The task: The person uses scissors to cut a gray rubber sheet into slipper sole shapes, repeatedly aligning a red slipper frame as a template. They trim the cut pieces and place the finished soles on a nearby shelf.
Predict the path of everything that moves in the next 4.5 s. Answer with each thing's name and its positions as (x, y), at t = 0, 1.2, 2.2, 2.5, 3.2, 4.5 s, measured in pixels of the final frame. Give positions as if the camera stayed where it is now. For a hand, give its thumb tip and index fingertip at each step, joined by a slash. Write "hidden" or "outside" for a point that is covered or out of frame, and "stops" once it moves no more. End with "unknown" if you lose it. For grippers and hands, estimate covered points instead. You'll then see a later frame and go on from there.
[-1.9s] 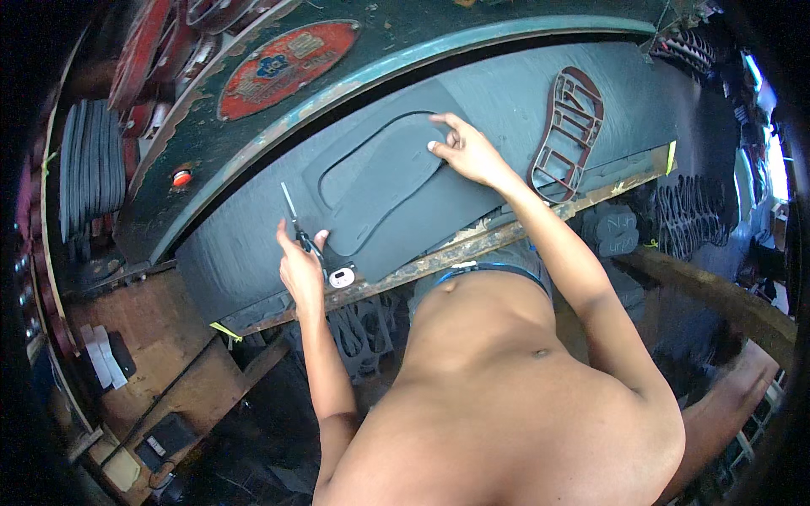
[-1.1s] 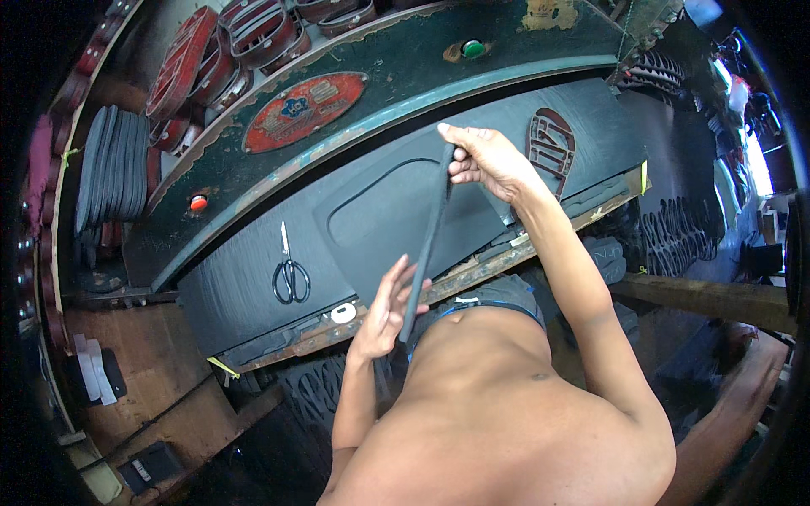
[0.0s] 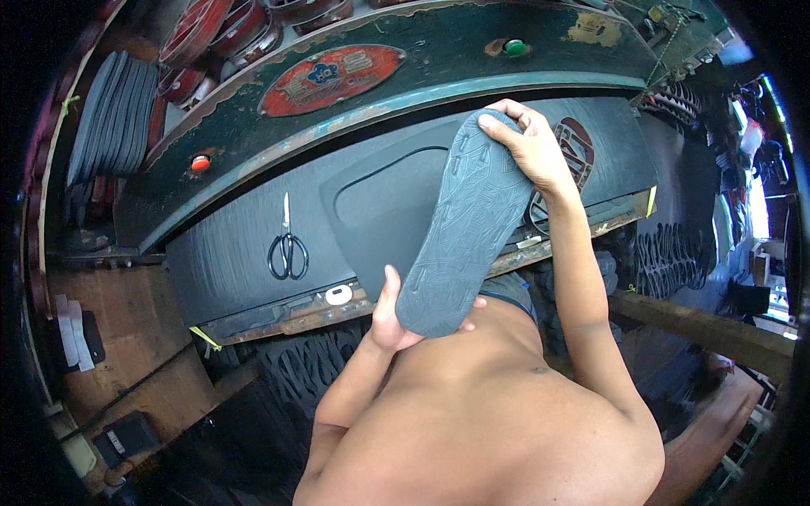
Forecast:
black-handled scissors: (287, 242) (287, 242) (287, 242) (287, 242) (287, 237) (382, 240)
gray rubber slipper sole: (464, 225) outside (149, 111) outside stops
gray rubber sheet with sole cutout: (402, 214) (420, 223) (468, 219) (430, 238) (482, 195) (428, 251)
left hand: (382, 264)/(458, 255) (241, 42)/(272, 29) (83, 112)/(69, 117) outside (308, 259)/(298, 249) (391, 229)/(396, 224)
right hand: (479, 124)/(479, 122) (444, 245)/(431, 212) (495, 230)/(490, 211) (408, 292)/(390, 260) (579, 233)/(566, 223) (393, 200)/(395, 175)

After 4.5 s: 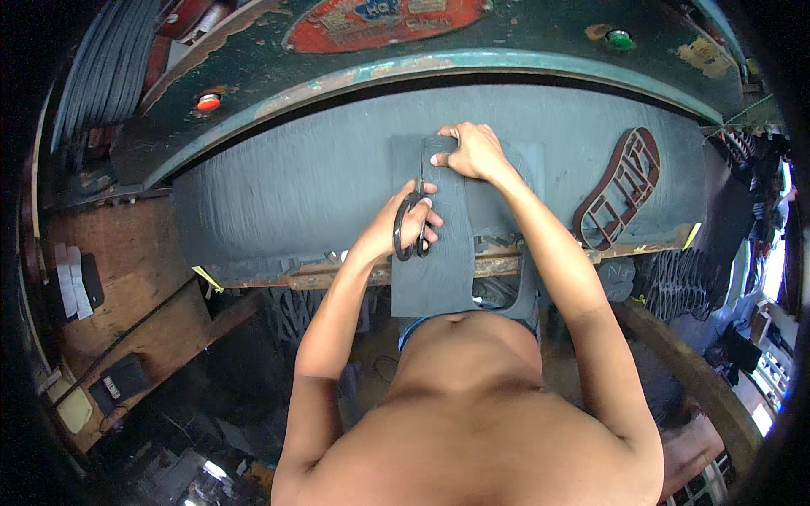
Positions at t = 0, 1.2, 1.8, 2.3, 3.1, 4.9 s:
black-handled scissors: (415, 210) (418, 213) (224, 344) (305, 269) (384, 235) (297, 261)
gray rubber sheet with sole cutout: (461, 225) (463, 227) (401, 195) (396, 212) (384, 245) (426, 182)
left hand: (427, 200)/(433, 192) (442, 194)/(445, 194) (213, 328)/(213, 296) (315, 244)/(309, 226) (395, 211)/(406, 217) (316, 253)/(303, 217)
right hand: (433, 163)/(440, 135) (433, 161)/(442, 141) (525, 195)/(529, 196) (462, 263)/(468, 279) (399, 177)/(395, 150) (497, 129)/(501, 102)

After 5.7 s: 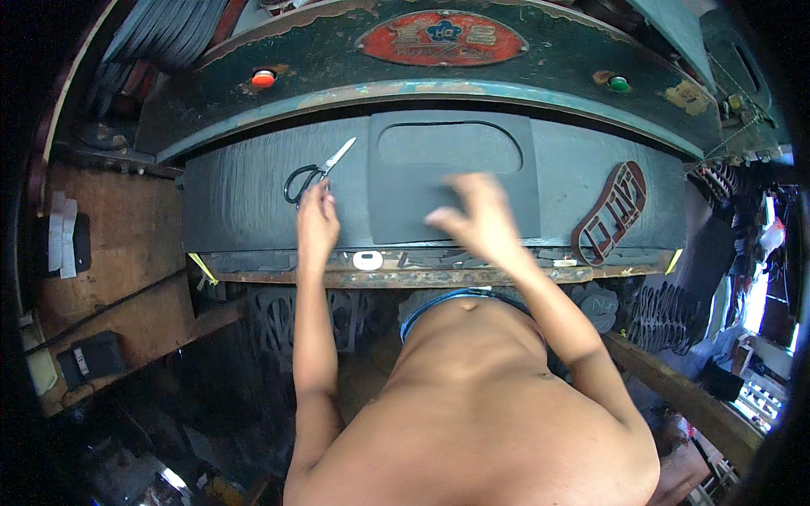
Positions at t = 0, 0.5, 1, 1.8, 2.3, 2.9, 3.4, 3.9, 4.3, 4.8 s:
gray rubber sheet with sole cutout: (452, 176) (479, 176) (468, 180) (475, 174) stops
red slipper-shaped cutting frame: (611, 213) (613, 207) (540, 167) (485, 199) stops
left hand: (330, 201)/(327, 181) (391, 213)/(384, 193) (354, 201)/(353, 186) (397, 236)/(390, 225) (401, 236)/(397, 225) (399, 237)/(404, 206) (406, 237)/(395, 194) (409, 240)/(395, 223) (410, 236)/(400, 205) (405, 237)/(396, 212)
right hand: (448, 221)/(462, 189) (583, 205)/(605, 216) (556, 220)/(563, 215) (521, 242)/(560, 206) (521, 239)/(556, 207) (520, 239)/(557, 209) (523, 240)/(557, 209) (530, 237)/(563, 206) (533, 234)/(557, 209) (532, 237)/(557, 211)

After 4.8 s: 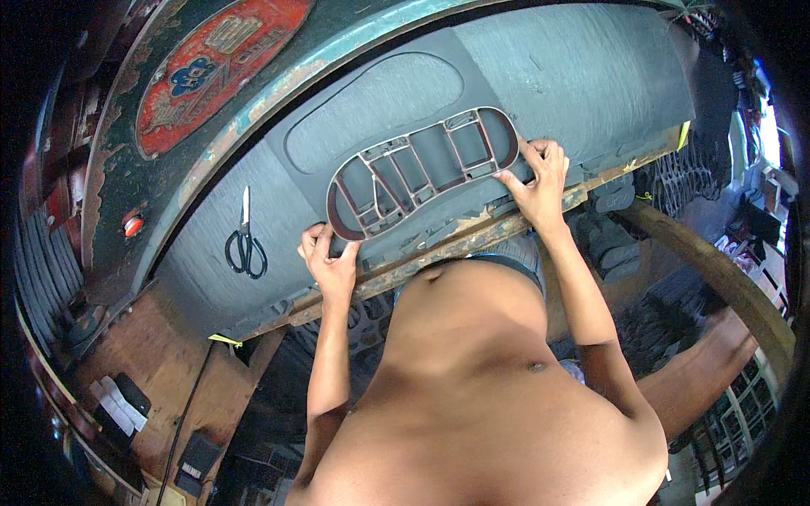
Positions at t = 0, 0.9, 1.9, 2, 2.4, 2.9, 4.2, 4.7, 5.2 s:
gray rubber sheet with sole cutout: (397, 142) (415, 137) (414, 124) (414, 124) (414, 124) (414, 124) hidden hidden hidden
red slipper-shaped cutting frame: (421, 170) (380, 149) (354, 159) (354, 159) (354, 159) (354, 159) (354, 159) (354, 159) hidden
sliding press table with gray mat: (415, 149) (415, 149) (415, 149) (415, 149) (415, 149) (415, 149) (415, 149) (415, 149) (229, 280)
left hand: (358, 239)/(335, 221) (291, 171)/(279, 158) (109, 255)/(91, 279) (110, 252)/(89, 265) (113, 240)/(86, 251) (115, 238)/(88, 248) (124, 192)/(98, 208) (129, 206)/(101, 220) (112, 267)/(89, 270)
right hand: (495, 177)/(514, 134) (453, 249)/(453, 212) unknown

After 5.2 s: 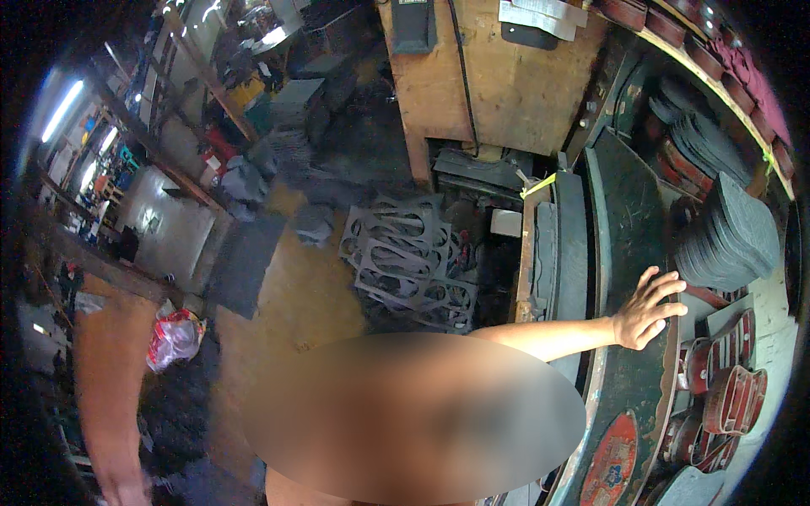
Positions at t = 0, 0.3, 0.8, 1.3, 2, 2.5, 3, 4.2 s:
sliding press table with gray mat: (557, 297) (513, 422) (513, 422) (513, 422) (513, 422) (513, 422) (513, 422) (499, 431)
left hand: (663, 324)/(681, 311) (661, 323)/(681, 306) (644, 309)/(663, 278) (629, 317)/(646, 300) (626, 319)/(644, 301) (617, 306)/(634, 286) (613, 308)/(630, 288) (504, 372)/(519, 368)
right hand: outside outside outside outside outside outside outside (468, 475)/(484, 484)

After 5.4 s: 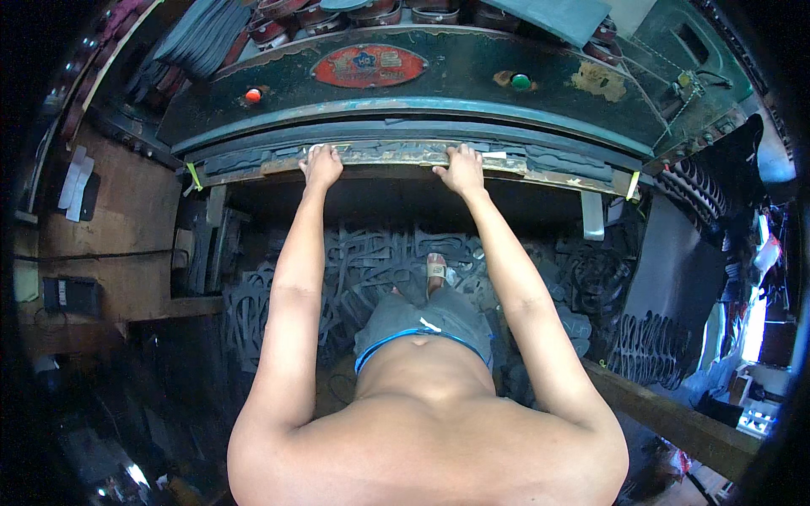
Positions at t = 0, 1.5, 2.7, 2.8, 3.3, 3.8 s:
gray rubber sheet with sole cutout: hidden (430, 111) (418, 106) (419, 112) (423, 122) (509, 125)
red slipper-shaped cutting frame: hidden (406, 108) (400, 109) (399, 115) (399, 117) (491, 117)
sliding press table with gray mat: (405, 154) (392, 164) stops
left hand: (334, 153)/(329, 150) (380, 166)/(381, 164) (377, 146)/(385, 150) (377, 137)/(384, 142) (386, 132)/(391, 136) (327, 135)/(333, 137)
right hand: (435, 170)/(448, 152) (412, 165)/(406, 122) (392, 160)/(407, 122) (392, 167)/(404, 128) (391, 171)/(399, 131) (480, 166)/(489, 127)

